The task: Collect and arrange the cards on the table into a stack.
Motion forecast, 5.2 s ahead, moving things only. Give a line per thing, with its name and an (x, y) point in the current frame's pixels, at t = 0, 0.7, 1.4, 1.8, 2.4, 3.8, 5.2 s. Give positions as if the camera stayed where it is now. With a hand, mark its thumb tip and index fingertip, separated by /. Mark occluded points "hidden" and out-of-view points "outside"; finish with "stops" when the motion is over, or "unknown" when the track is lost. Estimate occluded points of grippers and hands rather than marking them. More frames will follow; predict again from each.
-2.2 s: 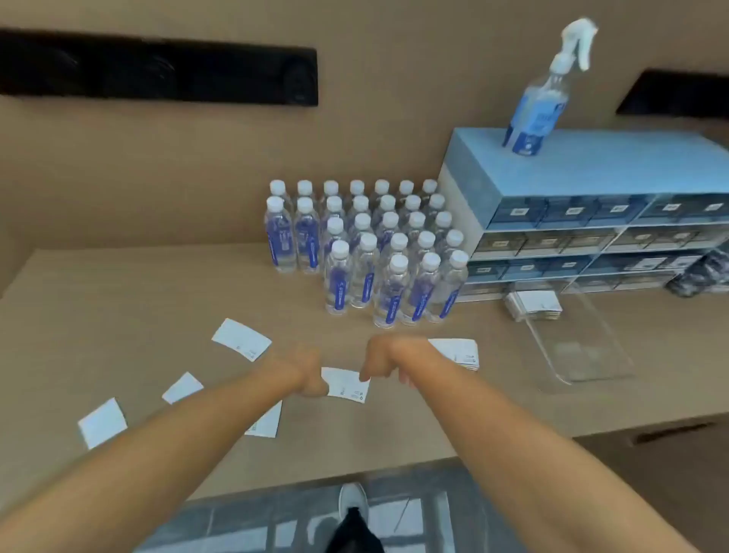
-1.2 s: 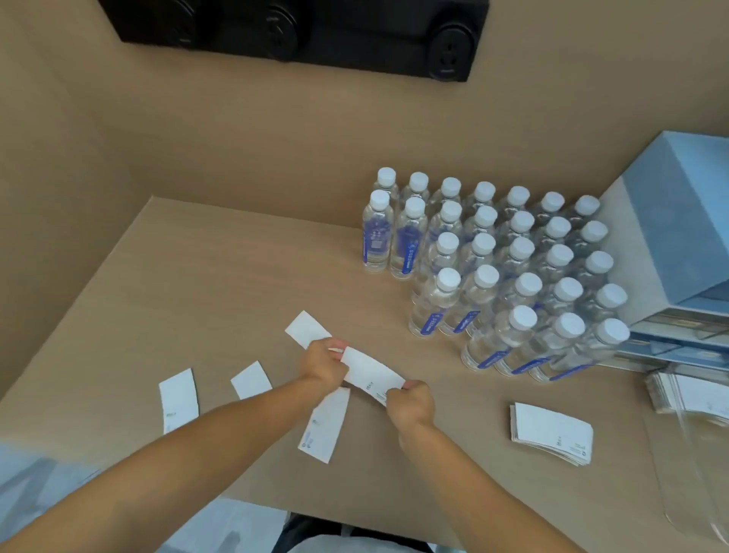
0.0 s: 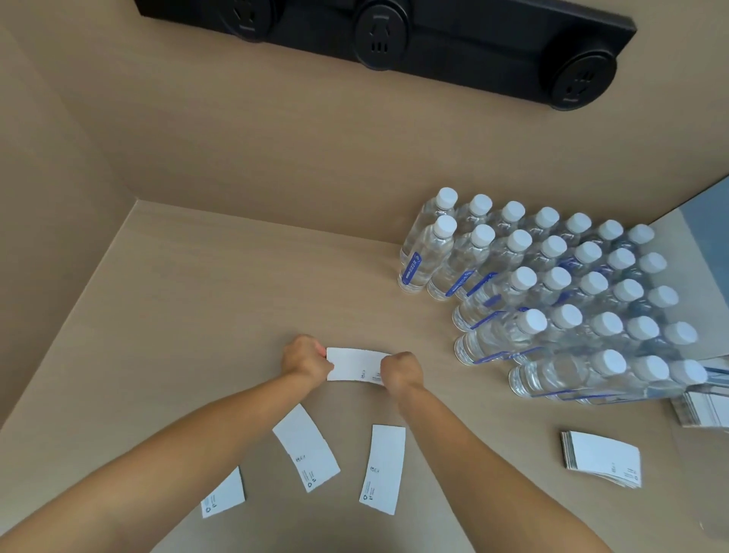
white card: (384, 469) (384, 469) (391, 463) (393, 458) (392, 453) (359, 365) (351, 375)
white card: (306, 447) (306, 447) (306, 447) (306, 447) (306, 447) (306, 447) (302, 477)
left hand: (326, 367)/(326, 358) (358, 415)/(364, 411) (379, 495)/(370, 475) (363, 461)/(376, 431) (365, 467)/(360, 433) (333, 379)/(328, 349) (270, 466)/(280, 434)
right hand: (391, 365)/(385, 366) (422, 427)/(415, 425) (417, 435)/(408, 446) (402, 469)/(400, 438) (418, 469)/(416, 437) (378, 383)/(382, 355) (313, 502)/(340, 470)

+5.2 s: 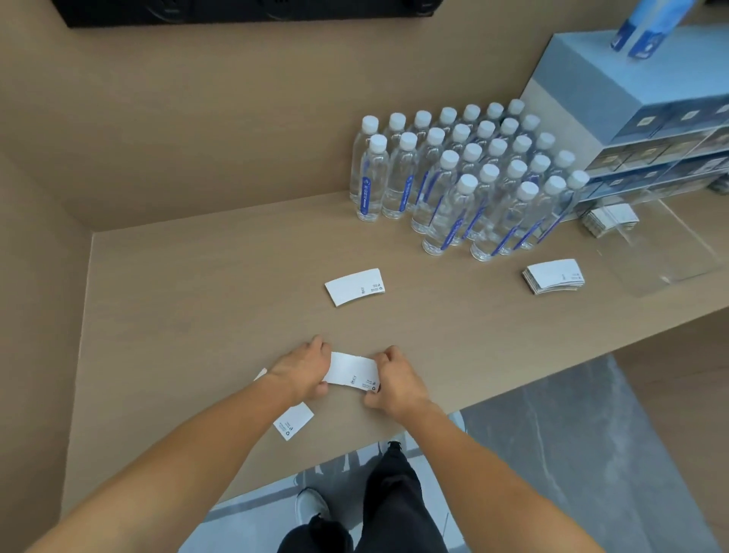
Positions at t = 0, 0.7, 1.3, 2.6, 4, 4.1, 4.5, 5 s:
white card: (352, 371) (361, 269) (358, 281) (358, 286) (355, 288) (355, 288) (355, 288) hidden
white card: (289, 417) (289, 417) (289, 417) (289, 417) (280, 419) (283, 418) (323, 360) (363, 275)
left hand: (322, 380)/(319, 357) (341, 288)/(325, 267) (346, 301)/(329, 282) (351, 299)/(334, 279) (256, 432)/(258, 402) (259, 435)/(261, 402) (301, 376)/(300, 349) (353, 286)/(341, 267)
right hand: (368, 391)/(377, 365) (384, 283)/(379, 255) (379, 295)/(371, 277) (377, 304)/(367, 274) (295, 437)/(301, 401) (300, 438)/(306, 400) (339, 379)/(342, 347) (380, 288)/(374, 261)

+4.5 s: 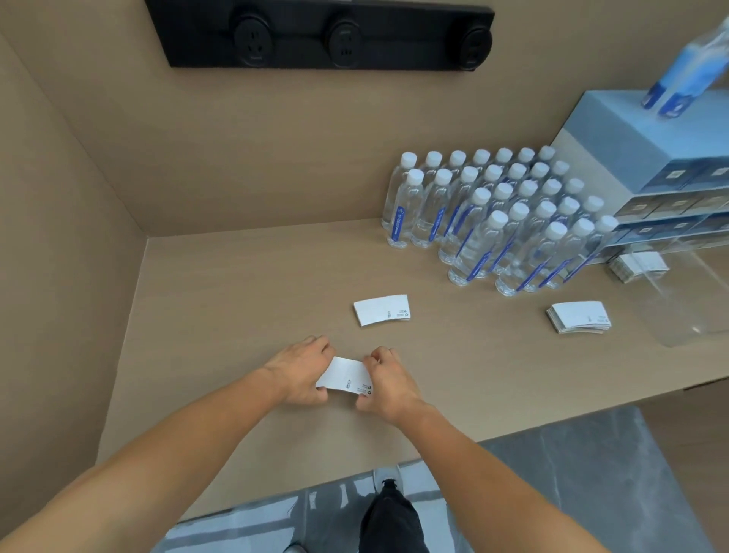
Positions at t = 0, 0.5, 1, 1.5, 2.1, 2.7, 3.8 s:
white card: (346, 375) (392, 295) (386, 307) (385, 310) (384, 310) (386, 307) (396, 297)
left hand: (324, 388)/(325, 362) (380, 307)/(370, 288) (376, 318)/(364, 302) (370, 322)/(362, 308) (369, 324)/(360, 311) (361, 300)/(345, 301) (370, 301)/(367, 298)
right hand: (361, 396)/(365, 365) (406, 312)/(401, 286) (402, 317)/(395, 297) (403, 320)/(396, 303) (404, 317)/(398, 303) (413, 291)/(420, 299) (419, 301)/(421, 300)

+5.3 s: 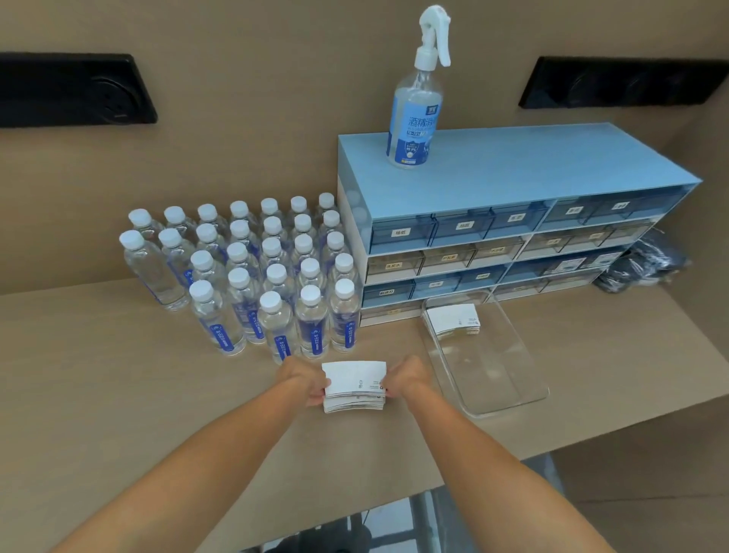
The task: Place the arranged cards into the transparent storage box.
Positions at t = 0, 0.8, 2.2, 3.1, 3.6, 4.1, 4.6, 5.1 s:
stack of white cards: (354, 399) (354, 390) (357, 392) (357, 397) (362, 398) (360, 399) (360, 394) (389, 355)
left hand: (328, 386)/(323, 379) (329, 380)/(324, 370) (360, 407)/(349, 375) (338, 395)/(340, 395) (353, 418)/(345, 385) (342, 412)/(342, 385) (346, 407)/(343, 377) (369, 369)/(373, 339)
right hand: (386, 381)/(390, 377) (376, 379)/(381, 361) (368, 407)/(361, 373) (374, 380)/(375, 379) (384, 407)/(373, 383) (386, 411)/(375, 381) (387, 400)/(379, 377) (414, 367)/(411, 344)

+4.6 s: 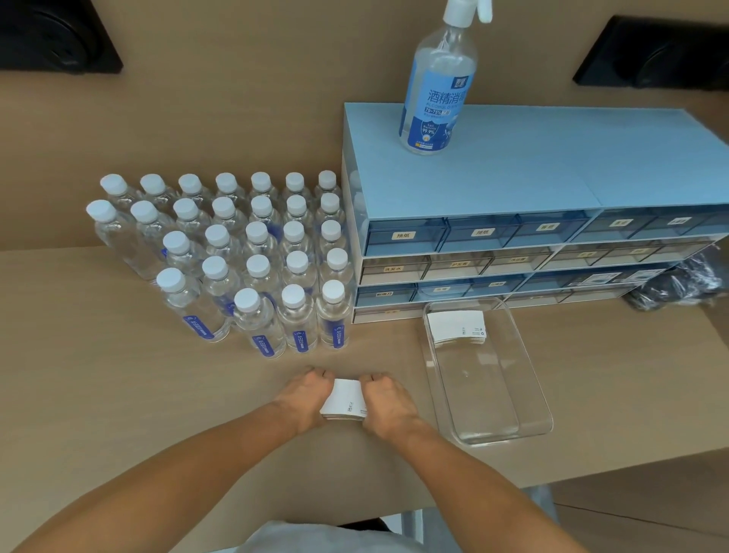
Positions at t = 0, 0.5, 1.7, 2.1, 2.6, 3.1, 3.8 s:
stack of white cards: (344, 399) (378, 365) (480, 350) (469, 366) stops
left hand: (327, 413)/(328, 379) (355, 378)/(363, 344) (468, 372)/(454, 338) (453, 380)/(444, 349) (443, 363)/(440, 346) (441, 366)/(440, 341) (441, 361)/(439, 339)
right hand: (372, 411)/(367, 383) (405, 383)/(405, 356) (513, 355)/(501, 336) (498, 368)/(485, 349) (492, 360)/(479, 343) (490, 363)/(476, 341) (488, 378)/(478, 340)

